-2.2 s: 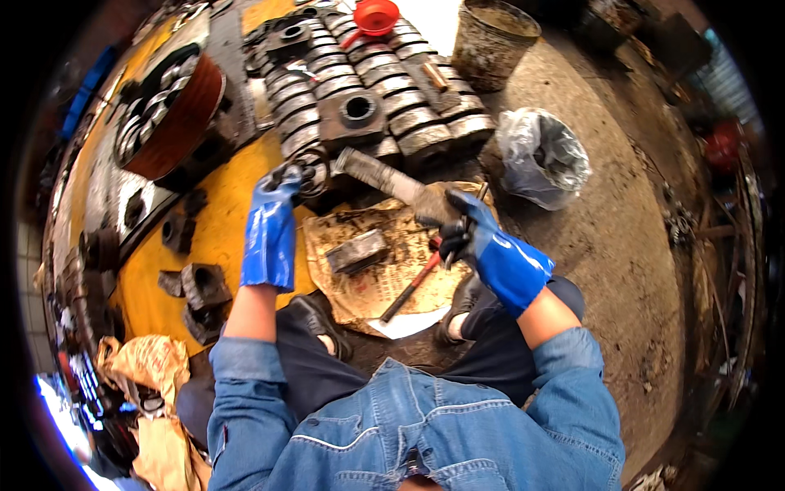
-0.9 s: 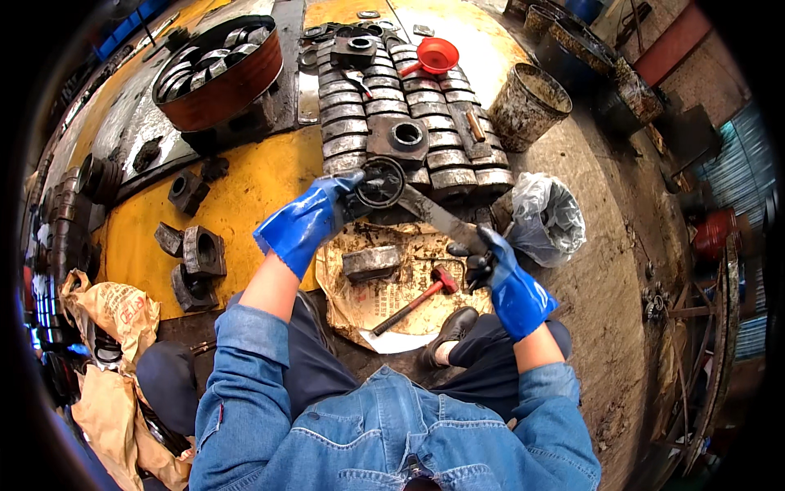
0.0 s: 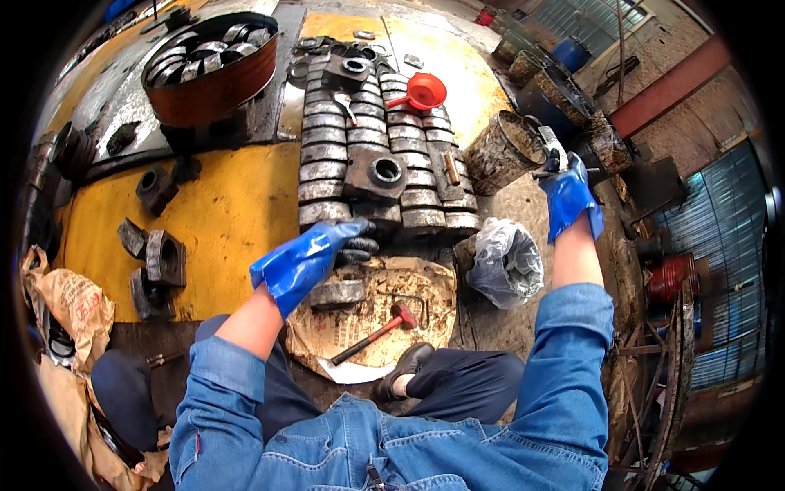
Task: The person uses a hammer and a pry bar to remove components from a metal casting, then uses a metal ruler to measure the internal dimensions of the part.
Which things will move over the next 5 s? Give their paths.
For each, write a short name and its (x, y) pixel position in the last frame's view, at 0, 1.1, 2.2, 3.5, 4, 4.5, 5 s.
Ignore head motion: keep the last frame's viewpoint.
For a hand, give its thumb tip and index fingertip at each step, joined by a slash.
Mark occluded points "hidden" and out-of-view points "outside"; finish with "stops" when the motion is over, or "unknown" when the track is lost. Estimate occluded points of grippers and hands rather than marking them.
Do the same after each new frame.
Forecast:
flat metal scraper with T-handle: (554, 150) (412, 294) (333, 276) (394, 290) (341, 253) (310, 252) (289, 260)
square metal casting with round bore: (336, 295) (336, 295) (329, 298) (328, 281) (331, 281) stops
left hand: (367, 225)/(378, 230) (322, 279)/(321, 294) (356, 296)/(362, 298) (318, 278)/(311, 276) (345, 277)/(345, 270) (292, 249)/(290, 256) (276, 263)/(272, 260)
right hand: (569, 151)/(562, 151) (424, 299)/(415, 306) (342, 282)/(334, 274) (396, 301)/(391, 301) (342, 286)/(343, 276) (418, 312)/(427, 313) (421, 318)/(429, 320)

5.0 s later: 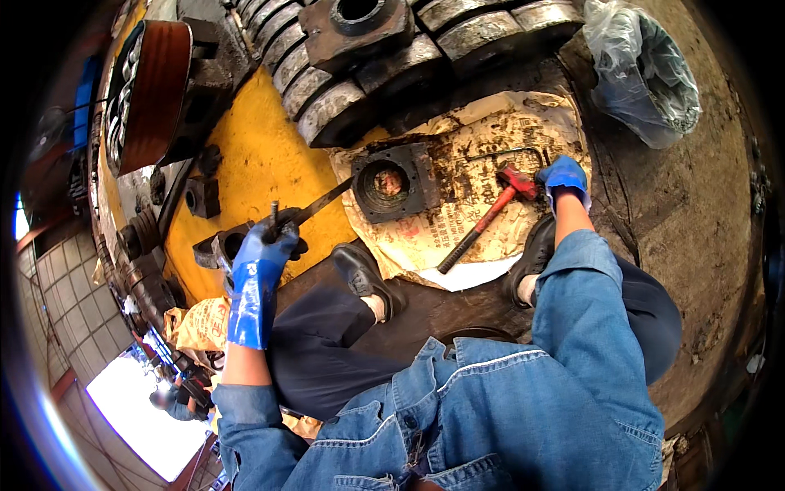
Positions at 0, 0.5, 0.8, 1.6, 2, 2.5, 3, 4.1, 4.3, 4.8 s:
flat metal scraper with T-handle: (312, 207) (319, 202) (329, 195) (327, 195) (322, 201) (321, 203) (323, 197) (322, 201) (334, 190) (333, 191)
bent metal hook rod: (513, 152) (537, 142) (488, 169) (472, 178) (458, 178) (454, 179) (428, 199) (426, 180) (455, 156) (445, 170)
left hand: (294, 228)/(295, 219) (306, 217)/(309, 206) (318, 203)/(316, 200) (310, 204)/(314, 195) (308, 209)/(311, 200) (309, 209)/(314, 200) (310, 204)/(312, 197) (307, 212)/(308, 202) (316, 203)/(312, 197) (324, 198)/(315, 194)
right hand: (543, 174)/(556, 172) (527, 142)/(533, 134) (505, 167)/(505, 170) (497, 179)/(491, 180) (473, 183)/(468, 187) (471, 185)/(464, 189) (445, 199)/(441, 201) (451, 177)/(444, 176) (473, 164)/(462, 163) (457, 163)/(450, 164)

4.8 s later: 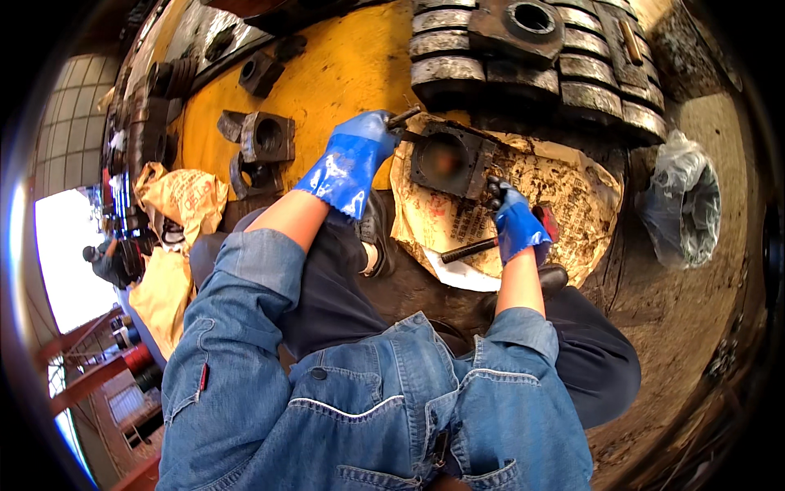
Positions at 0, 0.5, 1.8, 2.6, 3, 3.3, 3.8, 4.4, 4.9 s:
flat metal scraper with T-handle: (407, 134) (400, 136) (453, 158) (499, 217) (491, 197) (500, 186) (510, 178) (508, 188) (523, 185)
bent metal hook rod: (493, 179) (499, 171) (568, 205) stops
left hand: (398, 134)/(389, 127) (393, 137)/(387, 130) (424, 175)/(433, 152) (407, 164)/(404, 174) (409, 164)/(413, 174) (412, 165)/(415, 176) (411, 164)/(413, 176) (415, 165)/(415, 174) (410, 164)/(408, 175)
right hand: (503, 181)/(497, 178) (517, 186)/(508, 184) (445, 210)/(441, 184) (501, 233)/(499, 234) (492, 218)/(494, 211) (504, 205)/(499, 203) (517, 198)/(511, 200) (520, 205)/(520, 205) (535, 201)/(530, 191)

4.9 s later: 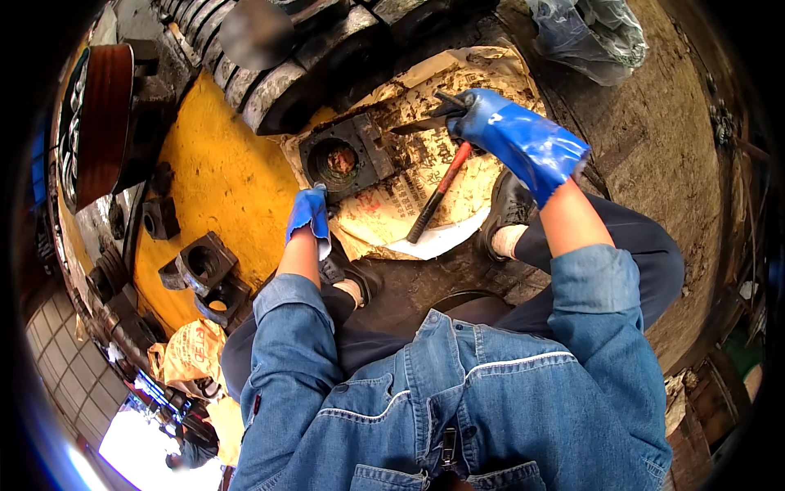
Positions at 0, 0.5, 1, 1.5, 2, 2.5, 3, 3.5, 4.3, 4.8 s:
flat metal scraper with T-handle: (423, 125) (408, 135) (417, 120) (412, 126) (416, 117) (401, 129) (404, 123) (399, 129) (398, 135) (415, 130)
right hand: (445, 130)/(434, 124) (433, 137)/(429, 130) (444, 120)/(436, 115) (440, 120)/(437, 113) (444, 115)/(434, 111) (425, 119)/(422, 112) (427, 118)/(424, 114) (419, 114)/(419, 107) (413, 131)/(424, 132) (423, 128)/(432, 127)

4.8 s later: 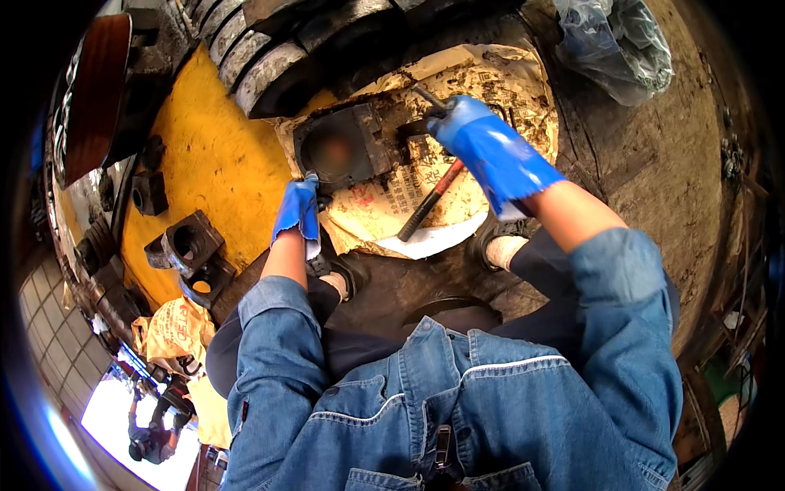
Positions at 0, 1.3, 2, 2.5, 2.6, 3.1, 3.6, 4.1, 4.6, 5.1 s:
flat metal scraper with T-handle: (418, 126) (400, 183) (380, 171) (376, 166) (382, 186) (373, 165) (374, 165) (382, 181) (401, 191) (392, 146)
left hand: (316, 171)/(322, 179) (336, 163)/(332, 163) (328, 163)/(322, 164) stops
right hand: (427, 125)/(437, 125) (410, 214)/(414, 193) (404, 210)/(400, 185) (402, 217)/(402, 184) (404, 228)/(403, 195) (394, 212)/(393, 174) (395, 217)/(398, 181) (401, 213)/(399, 181) (423, 221)/(421, 198) (418, 191)/(414, 161)

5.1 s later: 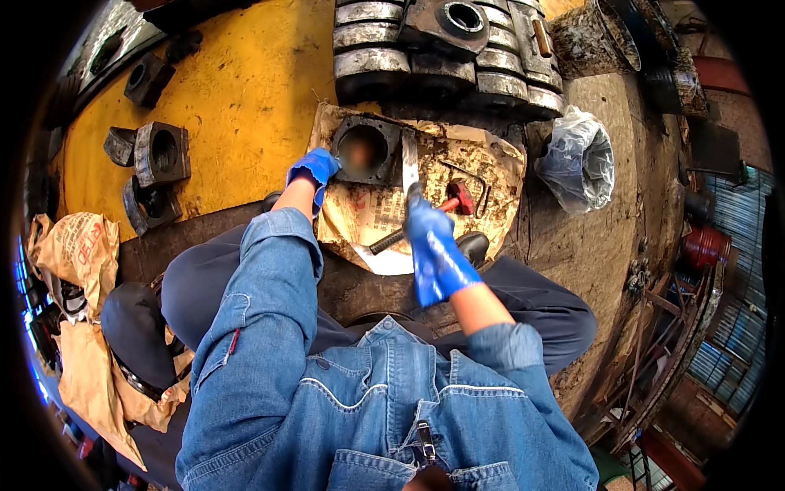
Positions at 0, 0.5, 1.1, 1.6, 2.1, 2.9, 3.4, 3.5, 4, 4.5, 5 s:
flat metal scraper with T-handle: (411, 172) (412, 164) (392, 205) (407, 187) (387, 202) (379, 159) (350, 184) (349, 178) (397, 157) (415, 152) (420, 148)
left hand: (341, 161)/(325, 161) (340, 164)/(325, 162) (338, 163)/(327, 162) (335, 127)/(323, 135) (350, 30)/(327, 21) (322, 53)/(297, 45) (316, 61)/(296, 56) (309, 64)/(291, 60) (310, 62)/(299, 58) (322, 69)/(303, 65) (329, 70)/(311, 66)
right hand: (415, 213)/(419, 191) (419, 205)/(421, 176) (405, 245)/(405, 215) (431, 216)/(421, 191) (416, 229)/(413, 219) (382, 179)/(387, 161) (366, 215)/(366, 193) (358, 199)/(361, 186) (415, 181)/(412, 166) (441, 170)/(421, 154) (448, 171)/(442, 156)

